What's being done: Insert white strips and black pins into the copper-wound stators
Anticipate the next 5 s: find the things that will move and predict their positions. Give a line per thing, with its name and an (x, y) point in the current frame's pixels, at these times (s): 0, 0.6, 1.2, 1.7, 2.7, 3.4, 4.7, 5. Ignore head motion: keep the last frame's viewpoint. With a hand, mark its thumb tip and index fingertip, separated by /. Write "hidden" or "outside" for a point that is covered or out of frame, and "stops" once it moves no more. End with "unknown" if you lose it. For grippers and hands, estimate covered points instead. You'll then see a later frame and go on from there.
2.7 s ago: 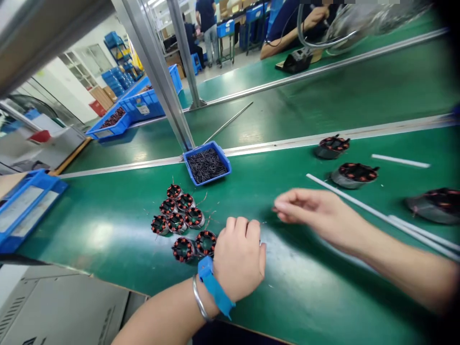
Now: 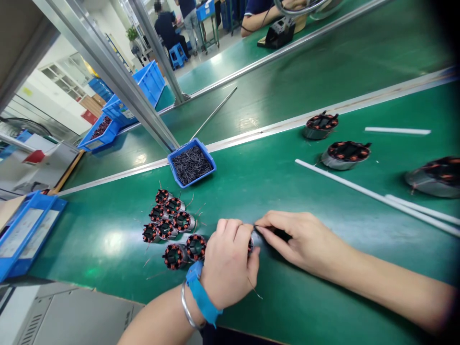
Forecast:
copper-wound stator: (251, 242) (252, 244) (252, 253) (258, 256) (256, 237) stops
copper-wound stator: (196, 247) (196, 247) (196, 247) (196, 247) (209, 232) (214, 220) (222, 223) (222, 224)
small black pins: (256, 228) (255, 241) (267, 244) hidden hidden hidden hidden hidden
left hand: (258, 248)/(257, 234) (255, 248)/(257, 233) (265, 273)/(254, 245) (266, 272)/(262, 252) (215, 247)/(212, 235) (219, 218)/(212, 211) (225, 223)/(226, 212) (225, 226)/(228, 216)
right hand: (261, 226)/(256, 234) (255, 245)/(237, 228) (277, 250)/(264, 254) (247, 245)/(268, 258) (193, 164)/(197, 166) (192, 160)/(187, 157) (218, 204)/(226, 204) (227, 211)/(225, 211)

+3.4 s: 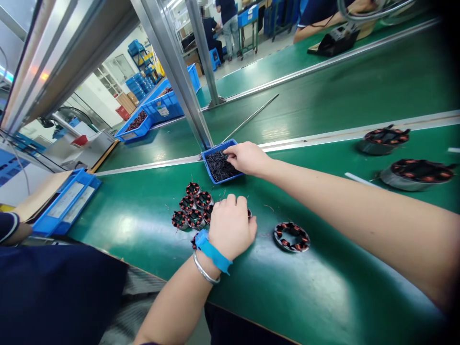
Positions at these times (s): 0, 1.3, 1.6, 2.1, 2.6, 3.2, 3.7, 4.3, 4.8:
copper-wound stator: (291, 237) (291, 237) (291, 237) (291, 237) (291, 237) (291, 237) (291, 237) (291, 237) (310, 219)
copper-wound stator: (246, 218) (254, 222) (255, 223) (254, 224) (257, 215) (260, 213) (257, 219) (259, 222) (302, 195)
left hand: (252, 216)/(246, 209) (260, 222)/(261, 212) (259, 225)/(262, 216) (259, 226)/(264, 215) (260, 217)/(265, 209) (261, 216)/(266, 208) (266, 226)/(254, 218) (283, 242)/(263, 225) (300, 254)/(282, 214)
right hand: (229, 157)/(223, 154) (258, 201)/(262, 204) (266, 209)/(260, 211) (269, 210)/(266, 216) (266, 203)/(266, 209) (262, 207)/(251, 209) (260, 212)/(255, 217) (262, 203)/(266, 203) unknown

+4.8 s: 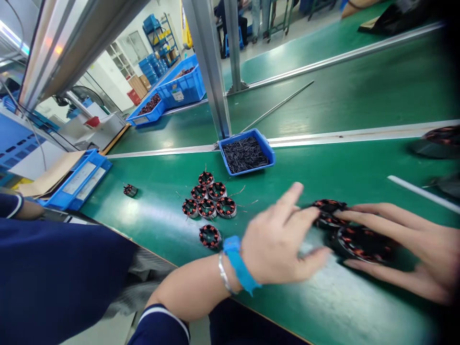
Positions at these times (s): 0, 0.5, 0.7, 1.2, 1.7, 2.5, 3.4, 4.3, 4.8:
copper-wound stator: (345, 224) (389, 197) (411, 183) stops
copper-wound stator: (344, 191) (433, 155) stops
copper-wound stator: (226, 207) (271, 219) (284, 229) hidden hidden (288, 232) (290, 233) (288, 232) (282, 234)
small black pins: hidden hidden hidden (270, 167) (307, 218) (303, 227) (300, 221) (298, 222) (302, 219)
left hand: (327, 257)/(309, 212) (261, 226)/(265, 225) (284, 240)/(285, 225) (284, 225)/(287, 227) (292, 222)/(298, 231) (296, 225)/(300, 234) (298, 228)/(303, 237) (294, 225)/(300, 237) (313, 253)/(293, 217)

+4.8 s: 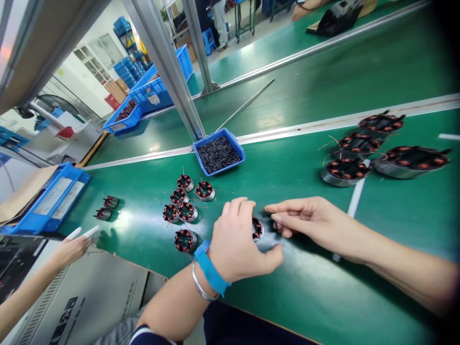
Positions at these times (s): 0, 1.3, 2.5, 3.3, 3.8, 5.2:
copper-wound stator: (205, 191) (205, 191) hidden (238, 206) (240, 206) (241, 207)
small black pins: (267, 213) (271, 226) hidden hidden hidden hidden
left hand: (279, 244)/(261, 212) (264, 241)/(262, 228) (246, 203)/(249, 202) (244, 201)/(250, 202) (247, 202)/(252, 207) (249, 204)/(253, 208)
right hand: (269, 217)/(263, 218) (271, 231)/(274, 233) (217, 153)/(218, 154) (241, 176)/(245, 179) (252, 196)/(255, 195) (258, 200)/(255, 203)

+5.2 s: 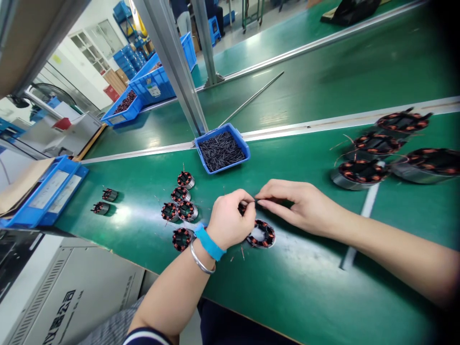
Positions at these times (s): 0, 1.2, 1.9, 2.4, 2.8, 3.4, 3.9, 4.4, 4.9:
copper-wound stator: (183, 239) (183, 239) (183, 239) (183, 239) (183, 239) (183, 239) (184, 239) (202, 251) (263, 236)
copper-wound stator: (260, 235) (260, 235) (260, 235) (260, 235) (260, 235) (260, 235) (260, 235) (242, 230) (318, 133)
copper-wound stator: (244, 207) (245, 217) (268, 207) (266, 208) (270, 208) (284, 216) (282, 198) hidden hidden
left hand: (253, 205)/(257, 209) (269, 231)/(248, 204) (274, 230)/(249, 204) (267, 216)/(260, 203) (266, 213)/(268, 202) (224, 231)/(216, 195) (190, 260)/(188, 239) (202, 263)/(210, 260) (276, 253)/(262, 234)
right hand: (263, 201)/(259, 204) (254, 207)/(252, 210) (254, 198)/(257, 200) (270, 200)/(266, 203) (273, 198)/(272, 205) (277, 228)/(263, 212) (277, 206)/(261, 193) (254, 231)/(245, 226) (306, 146)/(323, 134)

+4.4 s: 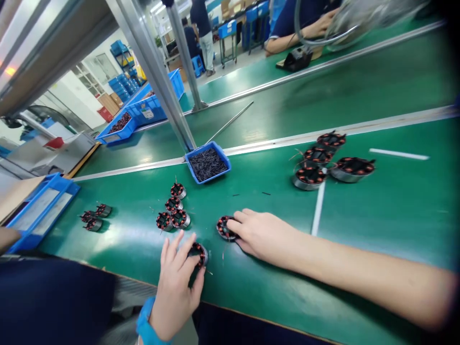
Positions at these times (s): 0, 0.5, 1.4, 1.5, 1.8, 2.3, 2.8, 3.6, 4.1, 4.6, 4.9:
copper-wound stator: (196, 255) (247, 235) hidden hidden hidden hidden (246, 233) (236, 228) (242, 228) stops
copper-wound stator: (228, 228) (281, 149) (288, 147) stops
small black pins: (266, 194) (266, 194) (259, 222) (257, 222) (256, 221) (256, 224) (253, 219) hidden hidden hidden hidden
left hand: (196, 265)/(204, 261) (259, 248)/(246, 233) (253, 230)/(252, 235) (252, 227)/(251, 233) (253, 226)/(252, 233) (252, 226)/(253, 235) (251, 228)/(253, 230) (245, 237)/(239, 214) (243, 237)/(238, 211) (214, 223)/(216, 207) (183, 233)/(185, 229)
right hand: (240, 232)/(232, 228) (274, 159)/(285, 150) (261, 223)/(260, 228) (260, 223)/(259, 229) (256, 224)/(259, 228) (259, 230)/(256, 228) (257, 219)/(258, 228) (245, 218)/(243, 218) (241, 227)/(243, 231) unknown

